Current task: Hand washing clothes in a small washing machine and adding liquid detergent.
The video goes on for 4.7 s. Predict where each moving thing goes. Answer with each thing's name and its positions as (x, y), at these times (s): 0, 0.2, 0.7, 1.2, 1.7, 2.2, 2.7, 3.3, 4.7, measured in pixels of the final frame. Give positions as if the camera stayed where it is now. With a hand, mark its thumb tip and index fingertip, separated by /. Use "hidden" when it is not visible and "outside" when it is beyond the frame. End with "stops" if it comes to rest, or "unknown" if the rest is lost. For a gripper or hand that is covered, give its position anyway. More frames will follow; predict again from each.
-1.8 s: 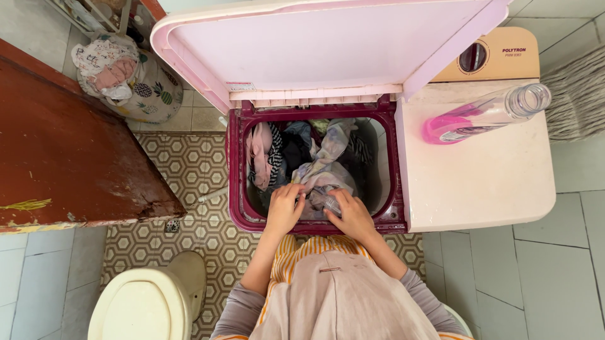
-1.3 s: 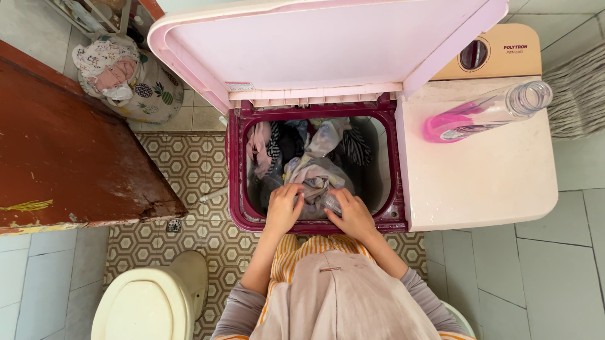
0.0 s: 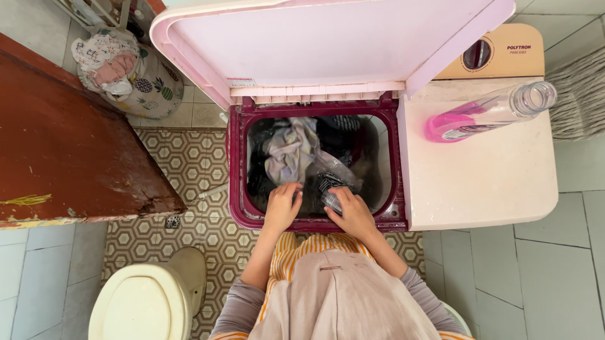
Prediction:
clear plastic bottle cap: (332, 200) (332, 201) (332, 202) (331, 201) (299, 201) (300, 201) (333, 193) (345, 199) (345, 200)
left hand: (300, 194)/(299, 186) (300, 194)/(299, 186) (301, 194)/(300, 187) (299, 194)/(299, 187) (291, 193)/(292, 187) (290, 192)/(290, 185) (320, 195)/(320, 187) stops
right hand: (327, 209)/(331, 190) (326, 209)/(331, 190) (326, 208)/(331, 191) (325, 209)/(330, 191) (297, 213)/(296, 190) (296, 210)/(298, 191) (330, 201)/(335, 183) (340, 203)/(347, 188) (339, 203)/(347, 187)

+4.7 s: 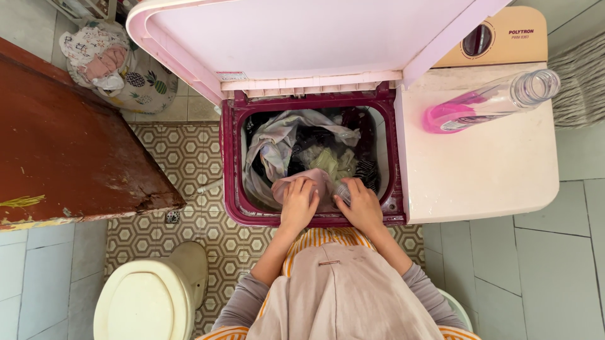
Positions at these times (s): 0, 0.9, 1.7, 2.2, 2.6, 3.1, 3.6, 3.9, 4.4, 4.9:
clear bottle of pink detergent: (486, 105) (486, 105) (486, 105) (486, 105) (486, 105) (457, 114) (301, 177) (268, 194) (246, 198) (235, 195)
clear plastic bottle cap: (342, 193) (342, 193) (342, 193) (426, 170) (443, 180) (432, 174) (364, 149) (329, 149) (311, 155) (305, 158)
left hand: (316, 192)/(314, 184) (317, 194)/(312, 172) (317, 195)/(310, 169) (332, 181)/(330, 155) (465, 137)/(459, 71) (446, 134)/(439, 106) (295, 194)/(295, 159) (261, 208)/(264, 177) (241, 207)/(245, 179) (234, 200)/(236, 176)
right hand: (336, 197)/(344, 180) (336, 197)/(343, 181) (335, 198)/(343, 181) (412, 169)/(442, 155) (427, 177)/(461, 166) (415, 177)/(442, 159) (357, 158)/(364, 135) (326, 160)/(324, 137) (307, 165)/(304, 144) (299, 167)/(297, 145)

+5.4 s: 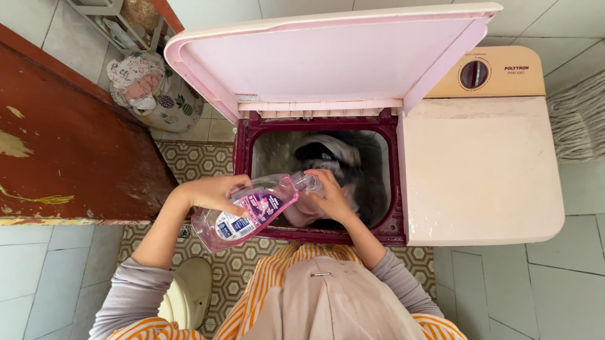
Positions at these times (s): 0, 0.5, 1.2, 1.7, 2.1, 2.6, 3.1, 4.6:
clear bottle of pink detergent: (249, 211) (250, 209) (278, 203) (379, 140) (485, 126) (487, 137) stops
clear plastic bottle cap: (313, 184) (313, 183) (337, 167) (391, 188) (413, 208) (408, 200) (349, 168) hidden
left hand: (245, 217)/(250, 196) (249, 216)/(253, 194) (269, 216)/(273, 191) (371, 161)/(359, 128) (474, 145)/(465, 113) (435, 153)/(436, 119) (276, 205)/(262, 187) (275, 218)/(267, 203)
right hand: (308, 194)/(306, 173) (307, 195)/(308, 173) (326, 177)/(334, 153) (375, 193)/(391, 172) (400, 209)/(418, 194) (394, 206)/(410, 185) (342, 166)/(347, 159) (295, 179)/(292, 167)

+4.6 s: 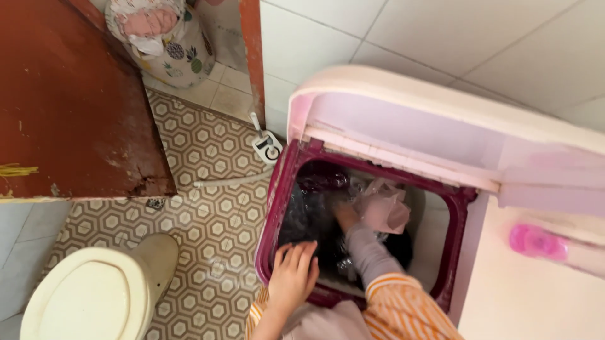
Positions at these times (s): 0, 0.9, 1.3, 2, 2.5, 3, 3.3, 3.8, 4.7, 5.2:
clear bottle of pink detergent: (565, 249) (565, 249) (565, 249) (565, 249) (565, 249) (565, 249) (565, 249) (565, 249) (588, 269) (583, 273)
clear plastic bottle cap: hidden hidden (334, 199) (345, 209) (359, 228) (373, 247) (382, 258) (568, 326) outside outside
left hand: (315, 261)/(313, 243) (318, 257)/(316, 239) (319, 256)/(317, 239) (322, 259)/(321, 241) (322, 256)/(321, 239) (338, 262)/(338, 244) (348, 263)/(349, 246) (476, 288)/(494, 269) outside outside
right hand: (323, 197)/(323, 182) (303, 209)/(305, 191) (330, 210)/(333, 188) (337, 222)/(343, 192) (359, 258)/(354, 227) (375, 245)/(390, 222) (372, 267)/(381, 241) (548, 324)/(576, 309) outside outside

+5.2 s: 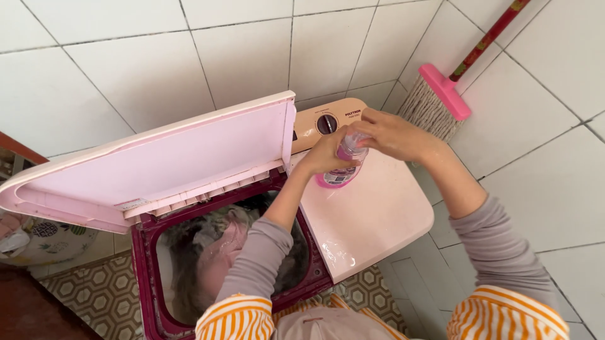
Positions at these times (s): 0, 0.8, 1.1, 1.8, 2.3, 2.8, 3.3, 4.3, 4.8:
clear bottle of pink detergent: (342, 163) (354, 175) (348, 173) (342, 169) (348, 170) stops
clear plastic bottle cap: (355, 141) (361, 143) (360, 157) (353, 151) (368, 147) stops
left hand: (359, 166)/(355, 133) (374, 168)/(358, 132) (370, 177)/(364, 141) (361, 166)/(346, 139) (339, 184)/(326, 158) (248, 224)/(244, 212) (235, 239)/(230, 230) (218, 240)/(214, 232) (216, 244)/(212, 234)
right hand: (360, 147)/(352, 134) (354, 132)/(371, 129) (357, 146)/(368, 146) (351, 131)/(365, 136) (332, 184)/(336, 172) (246, 287)/(243, 280) (233, 292)/(226, 287) (220, 270)/(211, 264) (217, 292)/(210, 287)

